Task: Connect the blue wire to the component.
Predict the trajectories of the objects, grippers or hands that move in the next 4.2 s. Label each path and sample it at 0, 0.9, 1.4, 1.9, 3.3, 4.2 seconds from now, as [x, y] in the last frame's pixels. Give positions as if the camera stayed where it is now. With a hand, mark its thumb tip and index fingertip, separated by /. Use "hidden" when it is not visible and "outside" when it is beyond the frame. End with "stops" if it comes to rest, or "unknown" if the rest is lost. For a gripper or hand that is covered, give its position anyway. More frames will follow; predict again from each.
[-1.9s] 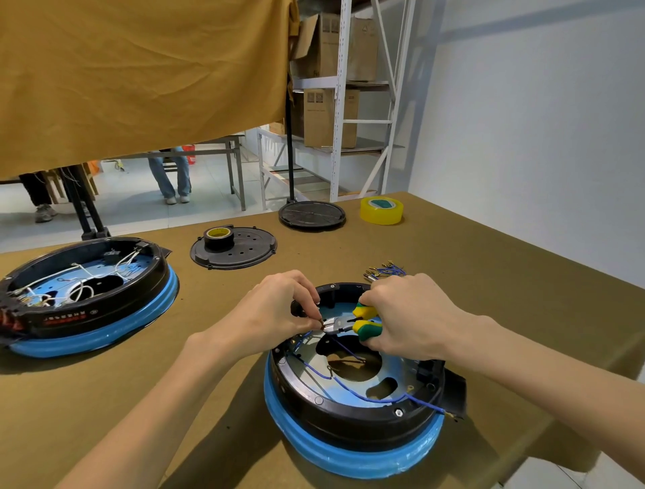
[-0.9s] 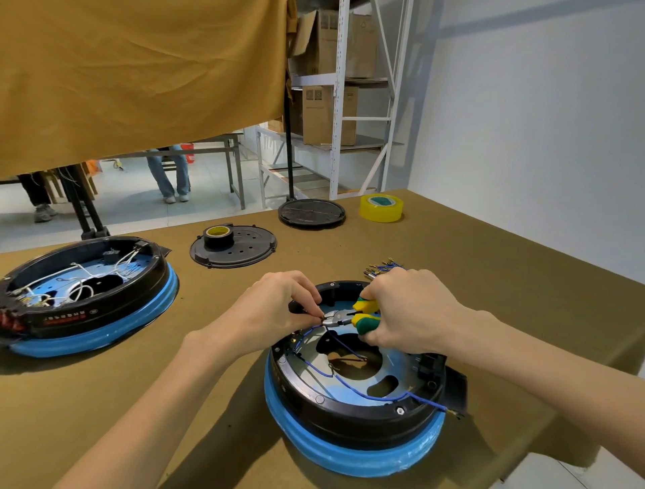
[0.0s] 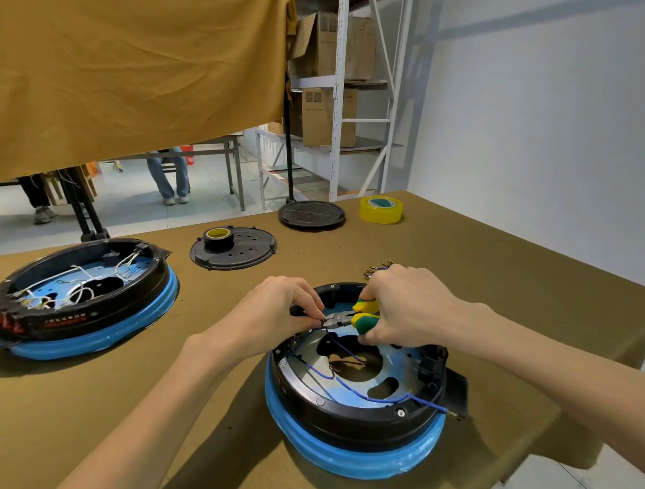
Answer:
yellow and green pliers: [358, 316] [428, 275] [440, 283] stops
short blue wire with ring terminal: [343, 347] [343, 341] [340, 337] [334, 338] [316, 332] [314, 332]
left hand: [320, 322]/[328, 323] [327, 308]/[325, 311] [304, 292]/[317, 286] [296, 294]/[310, 290] [300, 291]/[313, 288] [301, 289]/[314, 300]
right hand: [348, 333]/[355, 285] [409, 275]/[439, 282] [335, 292]/[339, 301] [321, 312]/[324, 324] [322, 315]/[328, 327] [314, 312]/[321, 323]

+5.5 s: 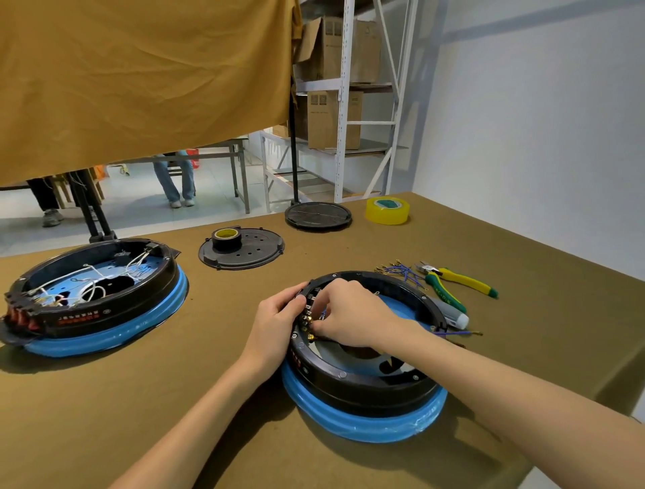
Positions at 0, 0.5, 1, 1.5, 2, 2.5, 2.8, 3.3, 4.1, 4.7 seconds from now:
left hand: [303, 292]/[318, 278] [304, 294]/[319, 280] [300, 289]/[306, 277] [298, 292]/[305, 279] [294, 293]/[312, 285] [296, 292]/[316, 284] [298, 292]/[319, 283] [295, 293]/[312, 283] [294, 292]/[308, 284] [289, 295]/[304, 285]
right hand: [309, 320]/[309, 316] [316, 315]/[313, 318] [315, 313]/[315, 323] [316, 315]/[311, 323] [307, 328]/[304, 320] [306, 327]/[309, 331] [308, 326]/[310, 330] [308, 328]/[310, 331] [308, 327]/[308, 333] [326, 317]/[324, 310]

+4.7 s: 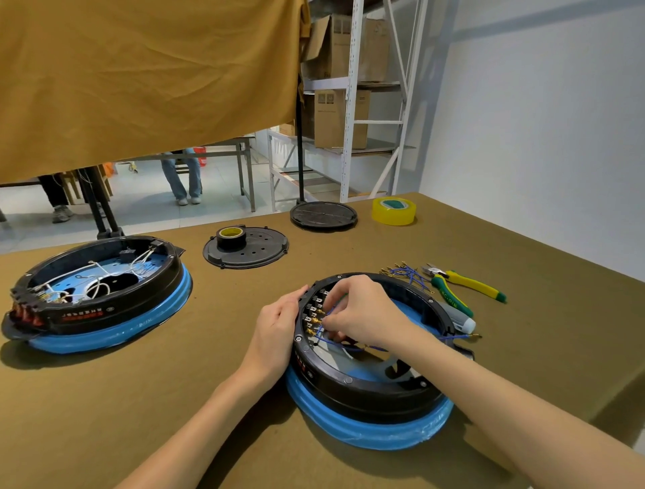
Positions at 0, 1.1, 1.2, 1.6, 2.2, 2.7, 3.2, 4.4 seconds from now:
round black and blue appliance base: [371, 360] [371, 361] [371, 361] [372, 361] [373, 360] [372, 360] [371, 359] [358, 358]
short blue wire with ring terminal: [329, 325] [328, 323] [328, 323] [332, 315] [353, 308] [358, 305] [358, 305] hidden
long blue wire with brass terminals: [345, 346] [345, 346] [345, 346] [345, 346] [345, 346] [345, 346] [345, 346] [418, 356]
left hand: [293, 296]/[307, 286] [297, 293]/[310, 284] [295, 293]/[311, 285] [295, 297]/[312, 287] [299, 292]/[314, 284] [296, 294]/[316, 285] [300, 292]/[309, 271] [414, 330]/[425, 330]
right hand: [329, 319]/[328, 312] [333, 312]/[330, 314] [333, 312]/[330, 308] [342, 306]/[341, 311] [369, 301]/[376, 300] [354, 305]/[360, 296] [376, 304]/[384, 318] [401, 290]/[395, 284]

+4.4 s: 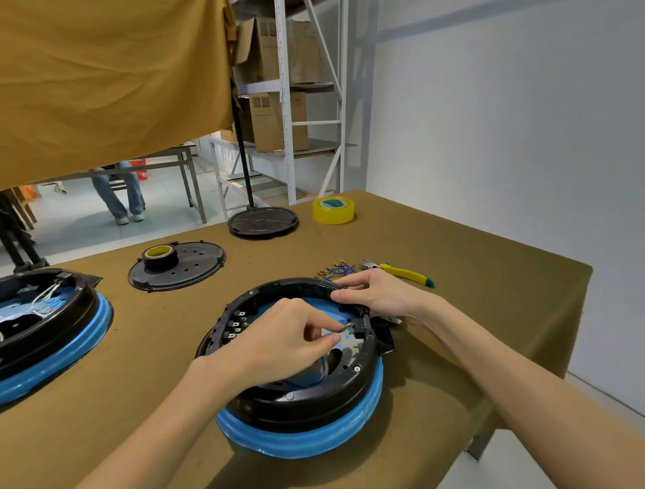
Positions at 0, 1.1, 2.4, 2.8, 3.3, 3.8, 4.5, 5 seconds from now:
long blue wire with brass terminals: [324, 361] [332, 354] [330, 358] [329, 359] [343, 340] [340, 343] [307, 378] [307, 378]
left hand: [339, 330]/[351, 328] [342, 329]/[348, 346] [344, 328]/[347, 343] [343, 328]/[349, 343] [350, 329]/[354, 343] [351, 328]/[349, 342] [252, 300]/[255, 277] [247, 303]/[255, 277]
right hand: [330, 291]/[327, 285] [331, 292]/[329, 291] [331, 292]/[328, 291] [331, 292]/[328, 291] [332, 293]/[329, 289] [332, 292]/[329, 288] [339, 270]/[339, 278] [334, 252]/[336, 265]

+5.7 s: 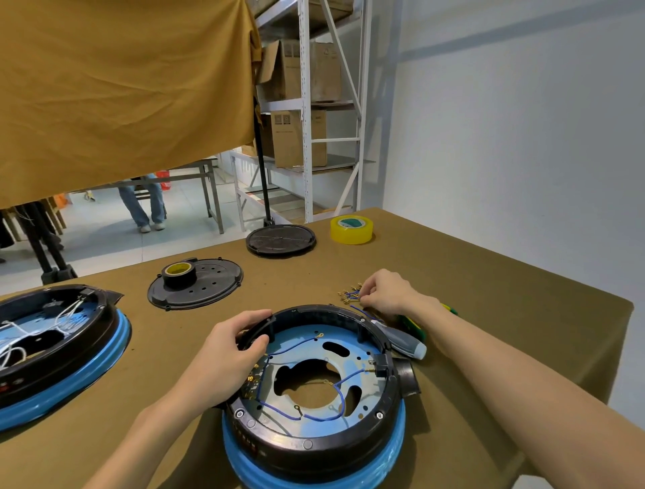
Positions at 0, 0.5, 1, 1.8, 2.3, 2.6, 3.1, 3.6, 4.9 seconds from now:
yellow and green pliers: [417, 323] [417, 323] [417, 323] [427, 316] [437, 311] stops
short blue wire with brass ends: hidden hidden hidden [387, 305] [362, 283] [378, 292] hidden hidden [382, 305]
bent blue wire with ring terminal: hidden hidden hidden hidden hidden hidden [361, 289] [360, 279] [287, 309]
left hand: [264, 332]/[272, 304] [265, 331]/[273, 305] [264, 331]/[272, 305] [264, 331]/[272, 305] [264, 332]/[273, 306] [264, 332]/[272, 306] [264, 331]/[272, 306] [263, 332]/[271, 305] [266, 304]/[273, 309]
right hand: [363, 297]/[359, 299] [355, 295]/[357, 298] [361, 285]/[358, 288] [411, 296]/[412, 284] [373, 289]/[373, 294] [386, 287]/[385, 285] [378, 297]/[375, 306] [374, 285]/[373, 286] [303, 319]/[297, 315]

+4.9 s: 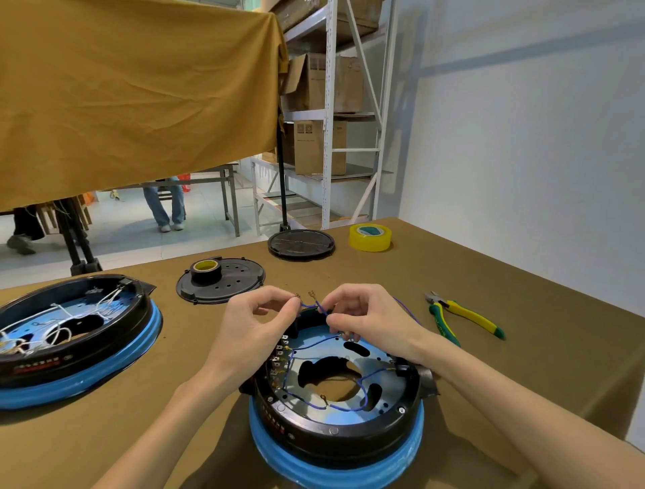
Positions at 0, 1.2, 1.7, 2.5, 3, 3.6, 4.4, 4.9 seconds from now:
bent blue wire with ring terminal: [314, 307] [311, 323] [313, 319] [312, 317] [332, 337] [329, 343] [297, 353] [303, 345]
left hand: [296, 300]/[303, 305] [306, 314]/[313, 325] [307, 310]/[316, 320] [305, 312]/[308, 315] [317, 327]/[323, 299] [314, 323]/[321, 297] [277, 320]/[290, 313] [278, 319]/[289, 312]
right hand: [329, 317]/[323, 313] [317, 317]/[311, 317] [321, 314]/[314, 316] [321, 309]/[311, 315] [318, 313]/[310, 323] [320, 313]/[312, 320] [299, 344]/[308, 362] [292, 336]/[293, 345]

